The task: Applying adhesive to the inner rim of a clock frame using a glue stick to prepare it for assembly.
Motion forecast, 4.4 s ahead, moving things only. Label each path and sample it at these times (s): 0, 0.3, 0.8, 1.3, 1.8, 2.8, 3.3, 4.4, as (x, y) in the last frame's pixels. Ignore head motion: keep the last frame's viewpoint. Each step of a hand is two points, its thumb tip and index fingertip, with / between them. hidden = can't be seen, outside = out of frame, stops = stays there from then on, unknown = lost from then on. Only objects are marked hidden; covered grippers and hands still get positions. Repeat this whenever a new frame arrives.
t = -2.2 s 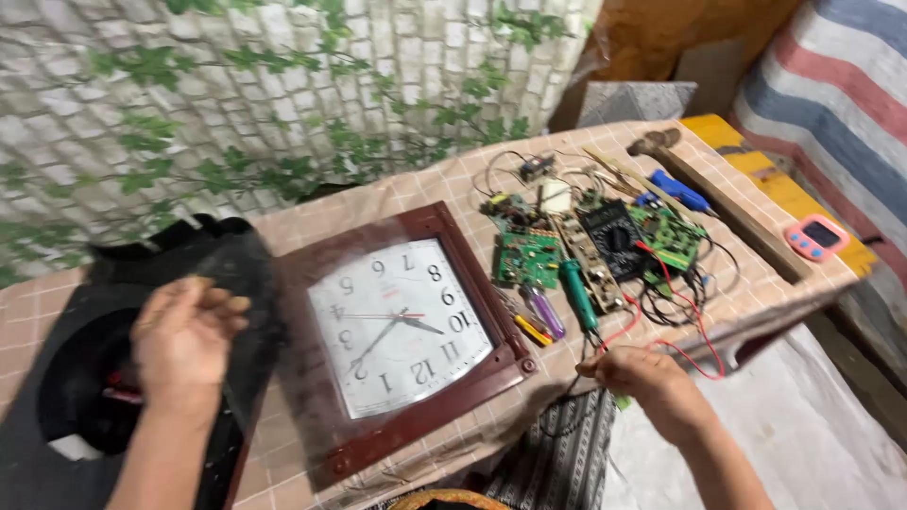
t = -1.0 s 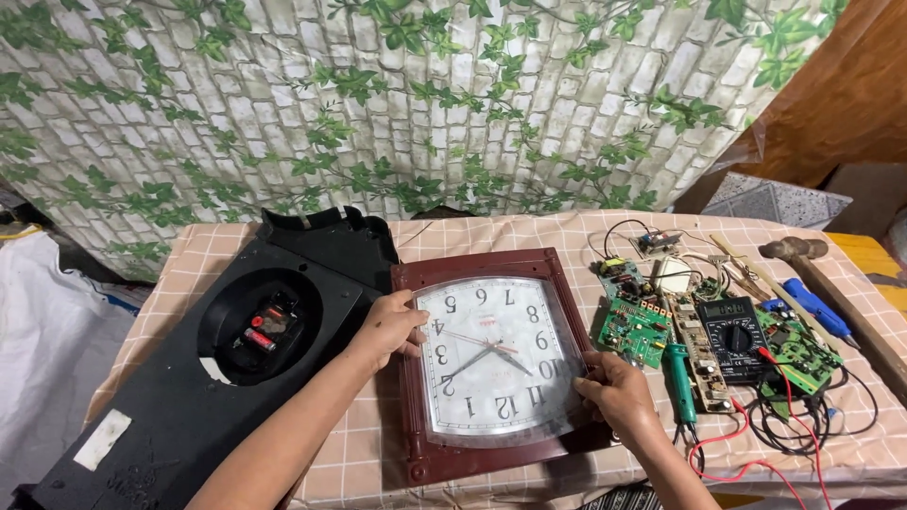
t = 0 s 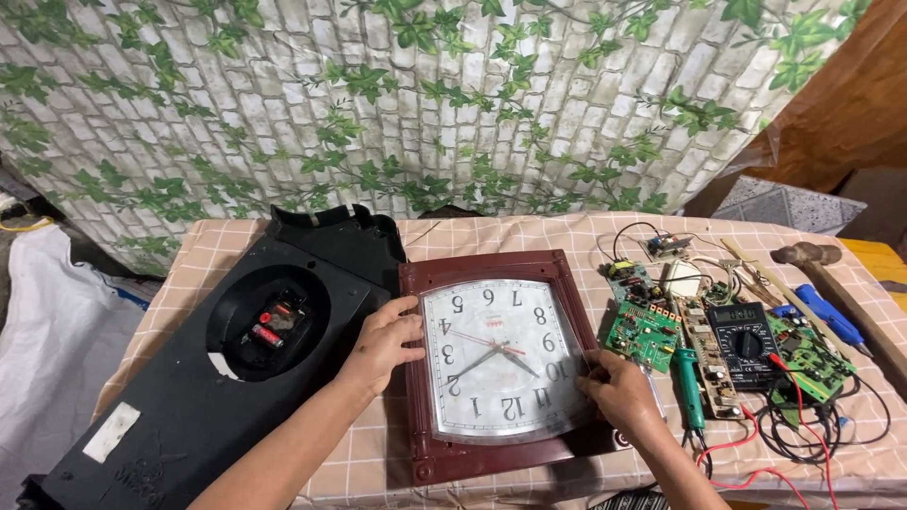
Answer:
left hand: (418, 314)/(417, 301) (427, 316)/(422, 296) (416, 318)/(429, 297) (414, 337)/(425, 307) (448, 356)/(452, 316) (499, 452)/(497, 370) (497, 442)/(498, 374) (471, 445)/(463, 363)
right hand: (581, 382)/(581, 357) (579, 380)/(581, 353) (570, 384)/(579, 354) (569, 389)/(576, 366) (568, 393)/(577, 361) (578, 388)/(580, 362) (605, 385)/(605, 350) (581, 424)/(608, 375)

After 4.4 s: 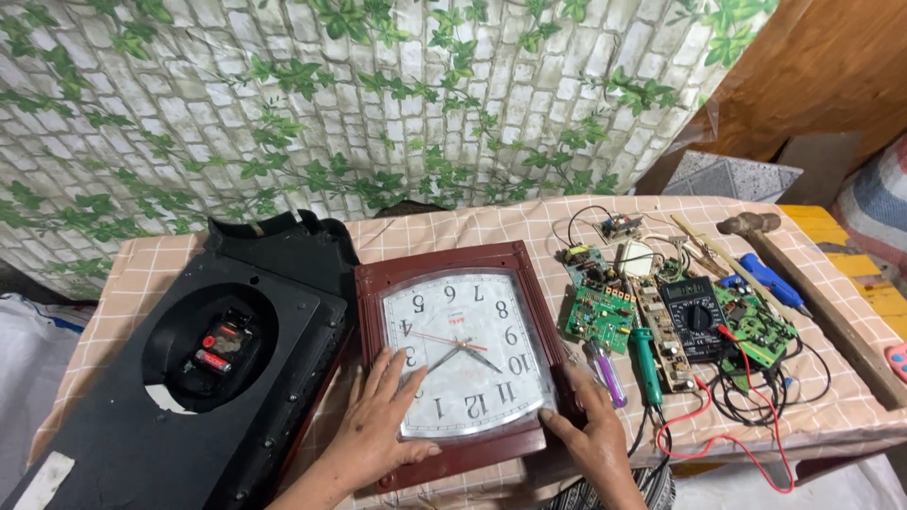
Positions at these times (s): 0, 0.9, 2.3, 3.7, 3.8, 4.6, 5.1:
left hand: (436, 449)/(422, 367) (422, 443)/(411, 371) (387, 376)/(357, 359) (407, 388)/(356, 362) (406, 387)/(356, 362) (404, 415)/(387, 372) (390, 364)/(353, 355)
right hand: (544, 414)/(567, 363) (543, 410)/(553, 374) (549, 404)/(566, 359) (547, 399)/(571, 374) (547, 398)/(565, 376) (558, 397)/(565, 370) (561, 397)/(573, 365)

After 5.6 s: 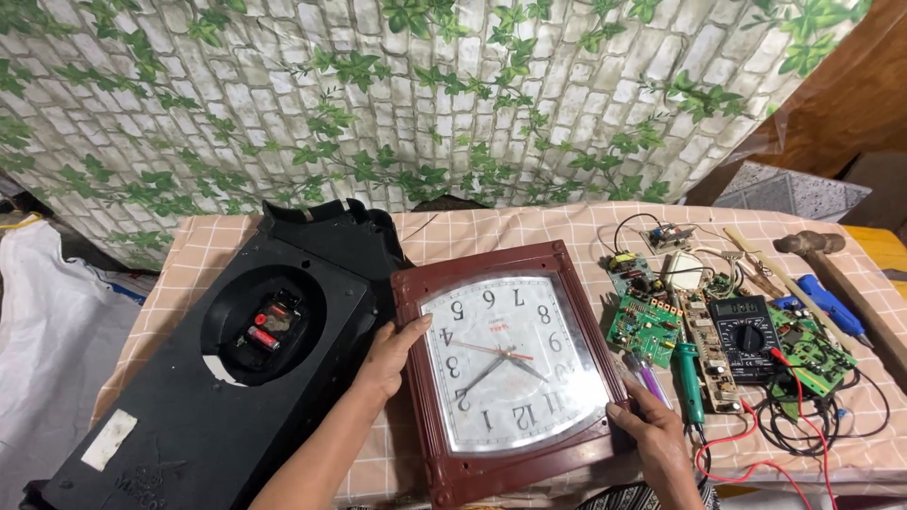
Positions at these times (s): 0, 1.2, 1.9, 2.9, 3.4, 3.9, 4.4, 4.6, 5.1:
maroon-framed wall clock: (506, 363) (521, 348) (516, 372) (506, 372) (502, 352) (513, 385) (501, 382) stops
clear clock glass cover: (506, 363) (521, 348) (516, 372) (506, 372) (502, 352) (513, 385) (501, 382) stops
left hand: (428, 320)/(419, 317) (434, 440)/(445, 381) (371, 301)/(399, 304) (464, 292)/(484, 277) (428, 318)/(397, 299) (442, 382)/(438, 369) (433, 379)/(422, 366) (433, 377)/(414, 369) (430, 376)/(388, 385)
right hand: (610, 409)/(622, 377) (594, 421)/(614, 389) (622, 409)/(626, 341) (611, 360)/(594, 306) (652, 362)/(645, 338) (589, 384)/(607, 352) (790, 304)/(784, 304) (850, 333)/(850, 322) (844, 337)/(844, 339)

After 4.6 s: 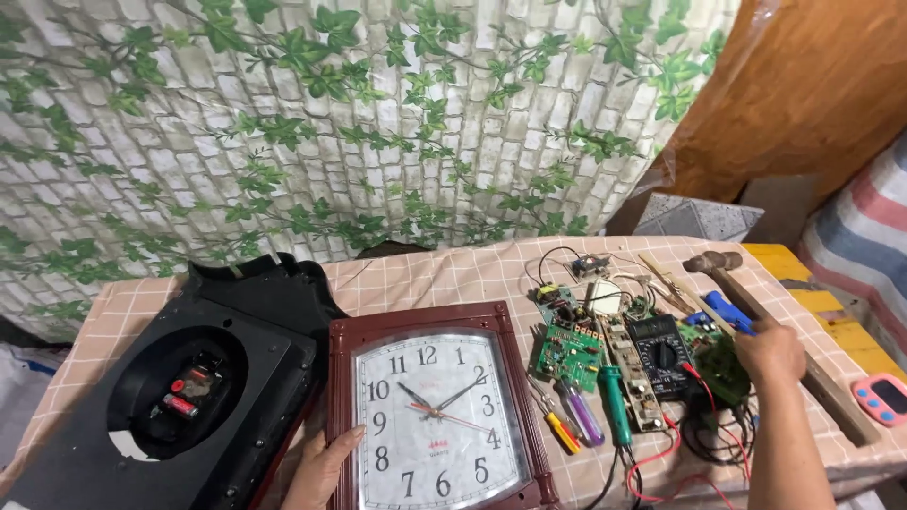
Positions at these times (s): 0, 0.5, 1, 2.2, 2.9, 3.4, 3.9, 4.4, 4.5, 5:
long yellowish glue stick: (694, 299) (699, 301) (779, 310) (662, 386) (589, 438) (581, 456) (585, 468) (584, 463) (587, 463) (590, 458)
left hand: (361, 425)/(346, 419) (360, 424)/(321, 439) (358, 423)/(357, 411) (368, 429)/(365, 412) stops
right hand: (747, 340)/(747, 330) (747, 344)/(749, 346) (854, 300)/(855, 312) (649, 376)/(646, 374) (613, 476)/(599, 471) (580, 496)/(570, 493) (554, 494)/(557, 492) (561, 485)/(565, 481) stops

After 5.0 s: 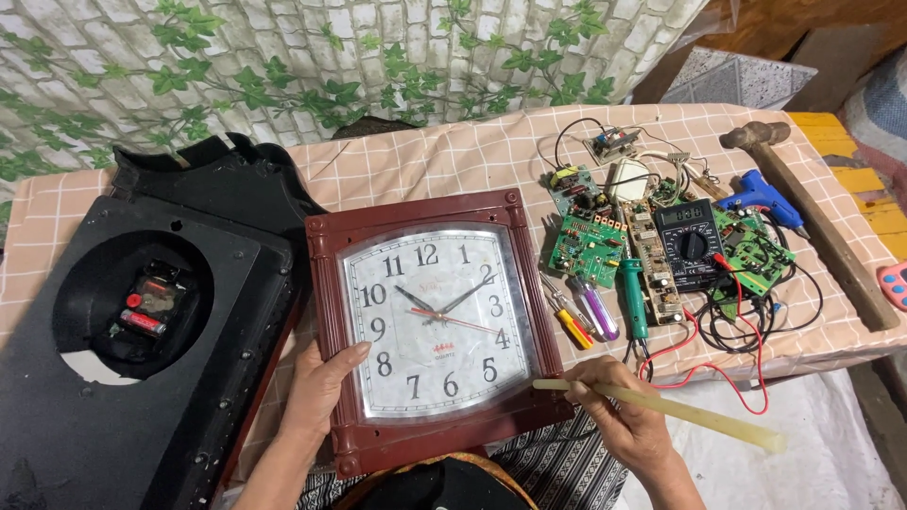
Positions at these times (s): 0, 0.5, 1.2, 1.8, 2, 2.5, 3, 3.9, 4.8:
long yellowish glue stick: (656, 405) (767, 389) (755, 334) (755, 330) (758, 328) (768, 345) (660, 392) (650, 393) (642, 389)
right hand: (580, 389)/(580, 387) (662, 346)/(662, 341) (693, 302)/(695, 306) (697, 298)/(701, 305) (696, 297)/(702, 306) (698, 308)/(700, 312) (578, 391)/(575, 389) (569, 391)/(569, 393) (564, 392)/(562, 392)

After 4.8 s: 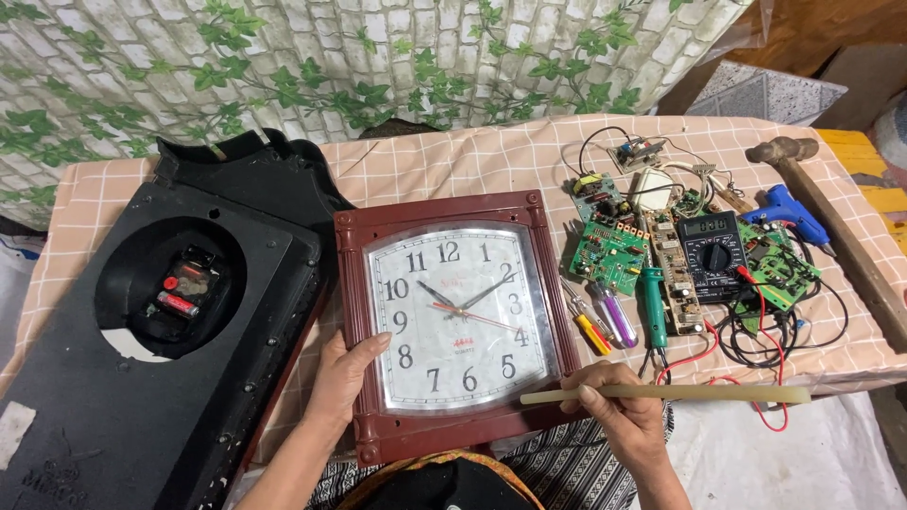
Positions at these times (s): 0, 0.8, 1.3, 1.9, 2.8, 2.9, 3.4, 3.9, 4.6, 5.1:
maroon-framed wall clock: (459, 317) (459, 318) (460, 317) (459, 316) (458, 316) (458, 316) (457, 314) (452, 307) (457, 299) (459, 300)
clear clock glass cover: (459, 317) (459, 318) (460, 317) (459, 316) (458, 316) (458, 316) (457, 314) (452, 307) (457, 299) (459, 300)
long yellowish glue stick: (663, 392) (666, 433) (653, 461) (635, 464) (670, 455) (672, 455) (744, 434) (788, 381) (719, 421) (623, 438)
left hand: (388, 338)/(377, 317) (387, 337)/(375, 315) (388, 338)/(379, 315) (388, 338)/(379, 315) (388, 338)/(373, 316) (387, 337)/(375, 316) (385, 336)/(372, 317) (383, 333)/(334, 327) (394, 332)/(386, 314) (395, 332)/(389, 318)
right hand: (584, 392)/(582, 392) (550, 416)/(560, 414) (554, 424)/(551, 419) (546, 428)/(545, 426) (572, 414)/(570, 412) (574, 412)/(574, 414) (646, 390)/(637, 380) (704, 322)/(709, 322) (628, 364)/(631, 357) (543, 400)/(547, 398)

